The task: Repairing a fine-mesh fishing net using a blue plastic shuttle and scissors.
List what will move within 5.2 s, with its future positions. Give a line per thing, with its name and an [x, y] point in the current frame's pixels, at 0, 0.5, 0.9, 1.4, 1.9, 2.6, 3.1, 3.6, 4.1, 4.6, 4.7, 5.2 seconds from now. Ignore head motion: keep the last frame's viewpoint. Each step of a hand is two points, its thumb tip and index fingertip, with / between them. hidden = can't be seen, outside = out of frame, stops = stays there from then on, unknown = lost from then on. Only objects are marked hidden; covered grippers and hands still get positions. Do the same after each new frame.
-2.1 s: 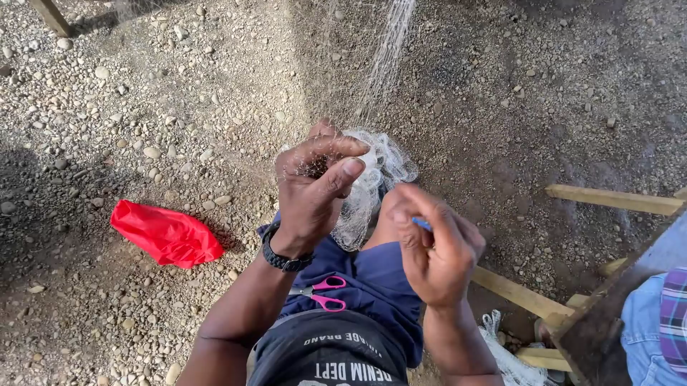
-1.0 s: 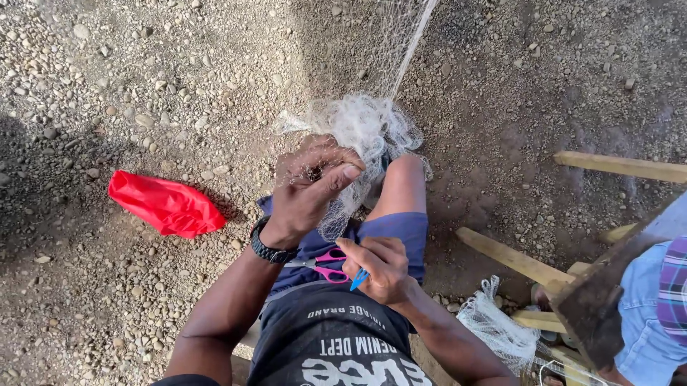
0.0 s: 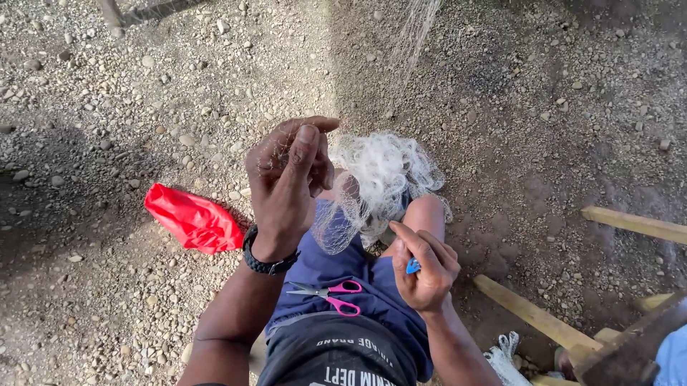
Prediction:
blue plastic netting shuttle: [413, 266] [414, 256] [415, 181] [442, 217] [430, 228] [434, 204] [389, 171] [375, 225] [529, 227] outside [580, 212] [487, 187]
white fine-mesh fishing net: [367, 182] [372, 174] [378, 188] [406, 173] [415, 180] [388, 175] [376, 195] [384, 153] [392, 186] [407, 181] [403, 182] [406, 192]
left hand: [310, 130]/[334, 120] [314, 129]/[338, 124] [334, 139]/[358, 139] [307, 149]/[353, 136] [422, 164]/[439, 135] [355, 138]/[372, 137] [347, 156]/[370, 158] [378, 173]/[386, 160] [372, 177]/[379, 172] [400, 199]/[397, 186] [395, 189]/[392, 179] [383, 162]/[395, 166]
right hand: [401, 239]/[388, 223] [399, 233]/[388, 216] [397, 199]/[379, 155] [419, 199]/[414, 192] [416, 203]/[415, 196] [445, 221]/[424, 168] [392, 168]/[403, 152] [364, 225]/[374, 196] unknown

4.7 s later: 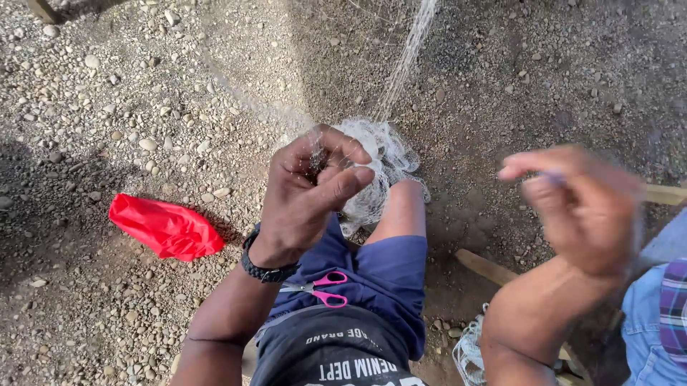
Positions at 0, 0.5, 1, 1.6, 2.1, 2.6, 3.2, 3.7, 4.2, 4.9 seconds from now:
blue plastic netting shuttle: [552, 177] [462, 159] [408, 170] [516, 145] [559, 54] [611, 26] [576, 67] [547, 197] [370, 221] [354, 147]
white fine-mesh fishing net: [378, 163] [382, 173] [377, 160] [364, 172] [367, 176] [375, 176] [375, 172] [369, 165] [355, 164] [352, 179]
left hand: [370, 172]/[367, 161] [355, 144]/[368, 148] [361, 153]/[375, 167] [333, 149]/[352, 141] [352, 157]/[362, 146] [371, 144]/[372, 140] [362, 137]/[365, 136] [348, 155]/[349, 151] [312, 146]/[319, 143] [324, 141]/[336, 140]
right hand: [543, 187]/[516, 172] [484, 157]/[450, 125] [422, 175]/[427, 143] [509, 153]/[490, 110] [495, 43]/[499, 47] [528, 2]/[541, 2] [523, 21]/[523, 21] [488, 206]/[473, 197] [395, 210]/[368, 194] [363, 154]/[358, 124]

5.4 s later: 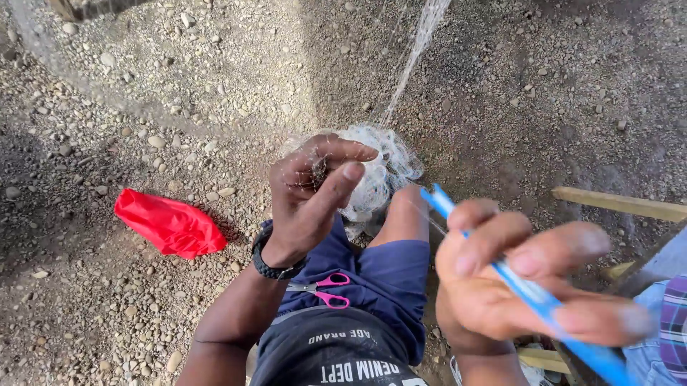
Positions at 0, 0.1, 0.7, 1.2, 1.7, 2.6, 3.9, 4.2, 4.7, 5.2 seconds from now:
blue plastic netting shuttle: [522, 285] [561, 283] [581, 256] [583, 332] [532, 300] [461, 254] [437, 248] [437, 212] [352, 190] [403, 182]
white fine-mesh fishing net: [376, 172] [379, 174] [383, 174] [399, 171] [401, 146] [397, 160] [398, 168] [391, 168] [391, 155] [366, 158]
left hand: [356, 164]/[370, 155] [353, 167]/[368, 154] [366, 170]/[360, 153] [385, 171]/[382, 152] [414, 181]/[410, 180] [339, 127]/[360, 102] [333, 127]/[355, 128] [310, 118]/[329, 130] [271, 69]/[296, 76] [278, 56]/[286, 62]
right hand: [514, 274]/[522, 290] [588, 309]/[565, 292] outside/[637, 336] [584, 345]/[540, 311] [476, 265]/[477, 262] [433, 238]/[431, 232] [413, 237]/[412, 230] [418, 213]/[406, 191] [351, 190]/[345, 178] [389, 189]/[381, 167]

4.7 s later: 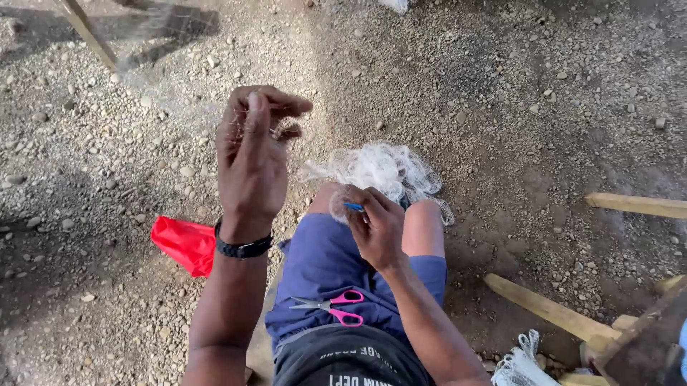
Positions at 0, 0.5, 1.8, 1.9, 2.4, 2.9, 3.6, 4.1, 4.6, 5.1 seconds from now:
blue plastic netting shuttle: [354, 207] [399, 197] hidden hidden hidden hidden hidden hidden [347, 229] [347, 229]
pink-handled scissors: [332, 307] [332, 307] [354, 304] [372, 297] [406, 186] [367, 158] [370, 154] [371, 152] [381, 156] [366, 139]
white fine-mesh fishing net: [374, 172] [353, 176] [326, 189] [325, 190] [354, 187] [345, 196] [352, 195] [354, 195] [360, 199] [366, 198]
left hand: [258, 104]/[281, 107] [266, 92]/[276, 96] [161, 78]/[182, 84] [174, 89]/[195, 93] [287, 155]/[301, 134] [313, 165]/[325, 138] [317, 160]/[328, 136] [318, 159]/[329, 133] [296, 144]/[314, 148] [307, 146]/[321, 151]
right hand: [353, 206]/[348, 195] [388, 203]/[381, 183] [377, 314]/[357, 296] [390, 316]/[372, 291] [389, 198]/[427, 155] [371, 172]/[396, 131] [372, 162]/[390, 133] [376, 154]/[391, 133] [357, 168]/[391, 132] [352, 150]/[380, 117]

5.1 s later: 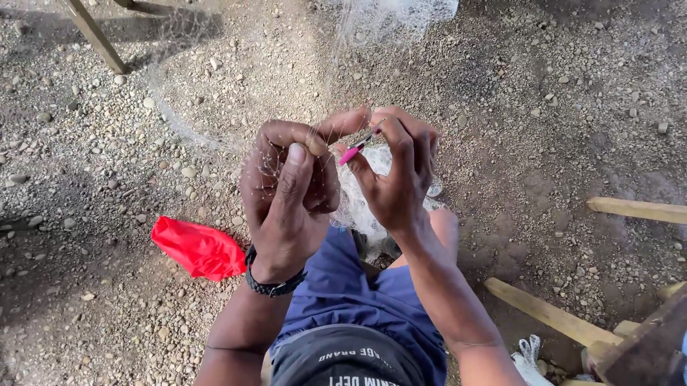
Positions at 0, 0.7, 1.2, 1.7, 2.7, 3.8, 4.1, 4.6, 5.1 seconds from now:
blue plastic netting shuttle: [340, 232] [340, 232] [340, 232] [340, 232] hidden [417, 274] [504, 251] [428, 126] [396, 128]
pink-handled scissors: [361, 143] [364, 133] [367, 131] [367, 132] [330, 316] stops
white fine-mesh fishing net: [360, 202] [358, 199] [357, 196] [357, 197] [353, 193] [354, 195] [350, 191] [353, 199] [348, 199]
left hand: [301, 149]/[315, 154] [305, 154]/[322, 155] [308, 160]/[323, 155] [308, 158]/[326, 156] [201, 50]/[231, 52] [205, 31]/[231, 32] [215, 71]/[243, 65] [276, 114]/[292, 121] [291, 119]/[301, 130]
right hand: [348, 153]/[376, 121] [357, 147]/[383, 113] [363, 139]/[384, 113] [360, 139]/[383, 115] [345, 323]/[339, 315] [405, 269]/[387, 268] [556, 257]/[533, 232] [425, 130]/[394, 105] [382, 117]/[381, 115]

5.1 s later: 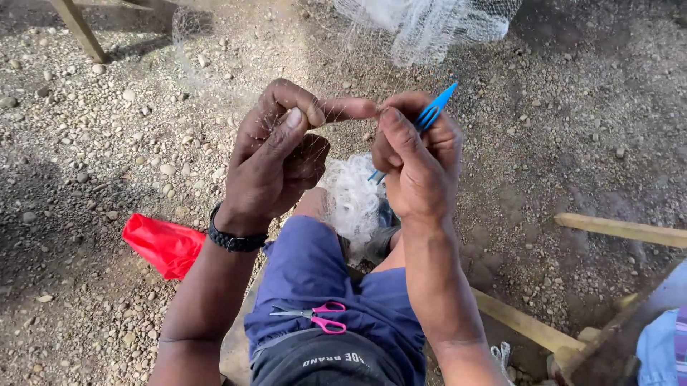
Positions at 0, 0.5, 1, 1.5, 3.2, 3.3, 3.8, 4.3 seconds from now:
blue plastic netting shuttle: [427, 117] [460, 136] [400, 150] [399, 148] [601, 219] [592, 233] [536, 222] [434, 191]
white fine-mesh fishing net: [352, 193] [366, 195] [371, 197] [369, 200] [363, 195] [358, 195] [354, 186] [355, 184]
left hand: [305, 111]/[312, 124] [342, 118]/[345, 131] [354, 117]/[357, 129] [360, 124]/[364, 136] [330, 144]/[344, 146] [327, 143]/[341, 148] [330, 154]/[351, 150] [336, 163]/[339, 156]
right hand: [388, 117]/[386, 115] [421, 133]/[411, 132] [396, 160]/[388, 150] [392, 162]/[394, 154] outside/[675, 290] outside/[654, 305] [578, 228]/[568, 218] [442, 209]/[431, 193]

